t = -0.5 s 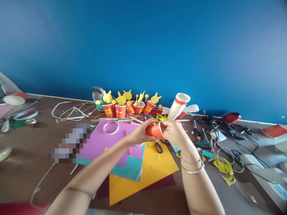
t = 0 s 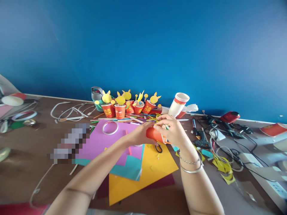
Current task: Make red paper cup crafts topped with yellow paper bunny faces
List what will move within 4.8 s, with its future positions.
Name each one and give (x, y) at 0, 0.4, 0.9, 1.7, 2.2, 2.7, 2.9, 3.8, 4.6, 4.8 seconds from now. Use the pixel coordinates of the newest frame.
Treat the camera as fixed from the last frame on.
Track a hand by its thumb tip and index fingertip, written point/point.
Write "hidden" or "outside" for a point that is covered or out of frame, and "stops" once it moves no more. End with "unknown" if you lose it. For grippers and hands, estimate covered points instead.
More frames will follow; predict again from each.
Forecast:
red paper cup: (156, 134) (154, 134) (152, 143) (150, 123) (149, 127) (148, 128) (148, 128) (148, 125) (151, 119) (152, 123)
yellow bendy straw: (157, 126) (155, 124) (153, 129) (145, 117) (141, 114) (140, 115) (140, 115) (136, 117) (148, 137) (153, 144)
left hand: (159, 146)/(160, 125) (157, 147)/(161, 127) (150, 155)/(156, 138) (153, 134)/(152, 116) (151, 139)/(153, 123) (149, 140)/(153, 122) (148, 141)/(153, 121) (151, 137)/(153, 118) (148, 126)/(149, 111) (150, 128)/(153, 115)
right hand: (155, 124)/(155, 125) (155, 119)/(153, 123) (153, 119)/(155, 122) (161, 123)/(157, 123) (158, 127)/(155, 127) (155, 128)/(152, 127) (156, 128)/(153, 128) (155, 127)/(150, 128) (160, 117)/(159, 119) (157, 119)/(156, 120)

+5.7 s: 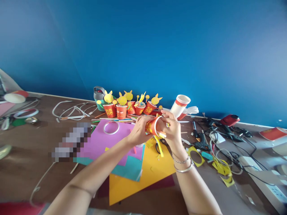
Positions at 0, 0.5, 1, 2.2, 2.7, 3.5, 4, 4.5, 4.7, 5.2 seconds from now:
red paper cup: (155, 127) (155, 125) (153, 124) (153, 129) (152, 123) (151, 124) (154, 130) (155, 129) (153, 127) (152, 145)
yellow bendy straw: (160, 147) (137, 131) (138, 121) (141, 120) (140, 114) (140, 114) (146, 119) (146, 114) (147, 112) (149, 125)
orange bendy straw: hidden (157, 124) (156, 122) (156, 126) (162, 122) (163, 121) (163, 123) (166, 119) (165, 118) (159, 128)
left hand: (154, 132)/(154, 120) (155, 138)/(156, 117) (152, 136)/(155, 116) (149, 137)/(159, 125) (147, 125)/(153, 118) (145, 116)/(153, 114) (150, 124)/(149, 129) (149, 121)/(149, 124) (145, 116)/(147, 115) (149, 127)/(143, 135)
right hand: (159, 119)/(157, 122) (162, 118)/(159, 118) (168, 114)/(165, 113) (158, 123)/(156, 123) (163, 125)/(161, 122) (164, 122)/(162, 122) (162, 125)/(160, 127) (166, 122)/(161, 124) (167, 120)/(161, 121) (162, 130)/(162, 137)

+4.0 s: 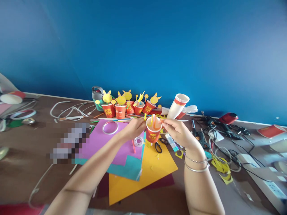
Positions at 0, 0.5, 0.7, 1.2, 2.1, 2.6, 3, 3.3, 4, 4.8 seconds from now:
red paper cup: (153, 130) (155, 128) (152, 126) (151, 144) (151, 120) (155, 122) (154, 122) (154, 122) (150, 118) (150, 120)
yellow bendy straw: (145, 119) (145, 113) (146, 112) (148, 125) (147, 111) (148, 111) (151, 110) (148, 111) (138, 109) (139, 109)
orange bendy straw: (162, 122) (165, 118) (165, 117) (158, 128) (156, 120) (158, 122) (157, 122) (158, 122) (163, 116) (168, 118)
left hand: (149, 123)/(148, 129) (149, 121)/(148, 123) (144, 116)/(146, 115) (148, 126)/(143, 134) (155, 131)/(153, 112) (159, 133)/(157, 115) (159, 133)/(155, 114) (158, 132)/(155, 115) (156, 127)/(148, 112) (154, 130)/(150, 112)
right hand: (162, 124)/(159, 126) (165, 121)/(161, 123) (166, 119)/(161, 121) (162, 130)/(161, 136) (165, 119)/(161, 116) (163, 117)/(164, 120) (161, 118)/(162, 121) (164, 117)/(163, 114) (163, 119)/(163, 118) (166, 121)/(167, 119)

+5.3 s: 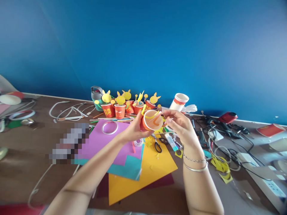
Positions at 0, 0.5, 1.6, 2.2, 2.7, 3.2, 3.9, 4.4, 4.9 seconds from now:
red paper cup: (151, 121) (154, 124) (150, 122) (150, 117) (149, 124) (147, 131) (149, 115) (149, 119) (149, 121)
yellow bendy straw: (143, 110) (152, 116) (153, 119) (137, 110) hidden hidden (135, 108) (136, 109) (139, 111)
orange bendy straw: (157, 120) hidden hidden (162, 110) hidden hidden (162, 109) (161, 112) (159, 114)
left hand: (154, 131)/(152, 114) (151, 131)/(156, 116) (149, 126)/(152, 112) (154, 126)/(146, 108) (147, 123)/(147, 124) (147, 127)/(143, 131) (149, 122)/(145, 104) (148, 121)/(148, 110) (150, 128)/(150, 109)
right hand: (164, 120)/(163, 115) (160, 127)/(160, 134) (157, 124)/(154, 126) (148, 124)/(152, 111) (145, 131)/(148, 122) (143, 139)/(146, 133) (149, 125)/(151, 111) (160, 116)/(159, 115) (159, 116)/(157, 115)

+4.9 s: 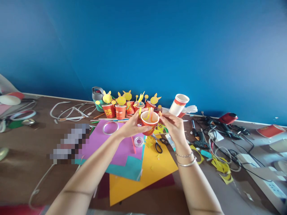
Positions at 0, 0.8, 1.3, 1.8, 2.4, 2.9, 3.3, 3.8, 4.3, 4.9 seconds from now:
red paper cup: (149, 122) (150, 127) (148, 137) (148, 156) (156, 129) (151, 123) (148, 117) (152, 122) (149, 119) (154, 124)
yellow bendy straw: (140, 112) (149, 116) (147, 124) (149, 135) (148, 122) (147, 113) (140, 107) (147, 112) (142, 110) (147, 115)
orange bendy straw: (160, 115) (160, 115) (155, 123) (153, 139) (160, 118) (159, 116) (161, 111) (161, 114) (159, 112) (157, 121)
left hand: (151, 128)/(151, 110) (141, 112)/(148, 113) (147, 119)/(144, 128) (151, 144)/(143, 145) (147, 130)/(143, 103) (154, 132)/(152, 114) (153, 122)/(146, 108) (155, 129)/(151, 110) (155, 126)/(147, 109) (156, 134)/(151, 111)
right hand: (160, 117)/(158, 116) (161, 118)/(159, 119) (156, 123)/(157, 130) (154, 142)/(163, 147) (162, 115)/(159, 120) (157, 117)/(156, 121) (163, 114)/(159, 110) (160, 114)/(158, 118) (156, 115)/(154, 111) (161, 115)/(161, 117)

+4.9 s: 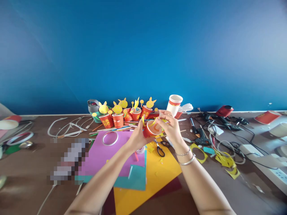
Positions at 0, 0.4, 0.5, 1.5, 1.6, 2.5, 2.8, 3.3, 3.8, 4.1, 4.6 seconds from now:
red paper cup: (152, 128) (151, 127) (151, 127) (141, 121) (141, 121) (140, 120) (142, 121) (142, 121) (137, 119) (134, 123) (136, 125)
yellow bendy straw: (143, 121) (142, 120) (141, 119) (137, 112) (128, 115) (129, 112) (130, 117) (129, 114) (126, 115) hidden hidden
orange bendy straw: (154, 125) (155, 124) (155, 123) (147, 109) (154, 112) (148, 111) (154, 115) (155, 113) (148, 114) hidden hidden
left hand: (155, 138)/(147, 116) (154, 135)/(147, 117) (154, 134)/(147, 118) (145, 122)/(134, 111) (146, 123)/(135, 111) (147, 123)/(136, 110) (147, 124)/(135, 109) (148, 124)/(136, 110) (143, 123)/(133, 111) (140, 123)/(133, 117) (137, 127)/(123, 115)
right hand: (156, 119)/(157, 120) (159, 117)/(159, 118) (159, 117)/(159, 118) (146, 138)/(148, 140) (145, 135)/(144, 137) (145, 139)/(145, 141) (144, 135)/(142, 136) (144, 136)/(143, 139) (149, 132)/(148, 131) (155, 129)/(155, 130) (164, 132)/(164, 134)

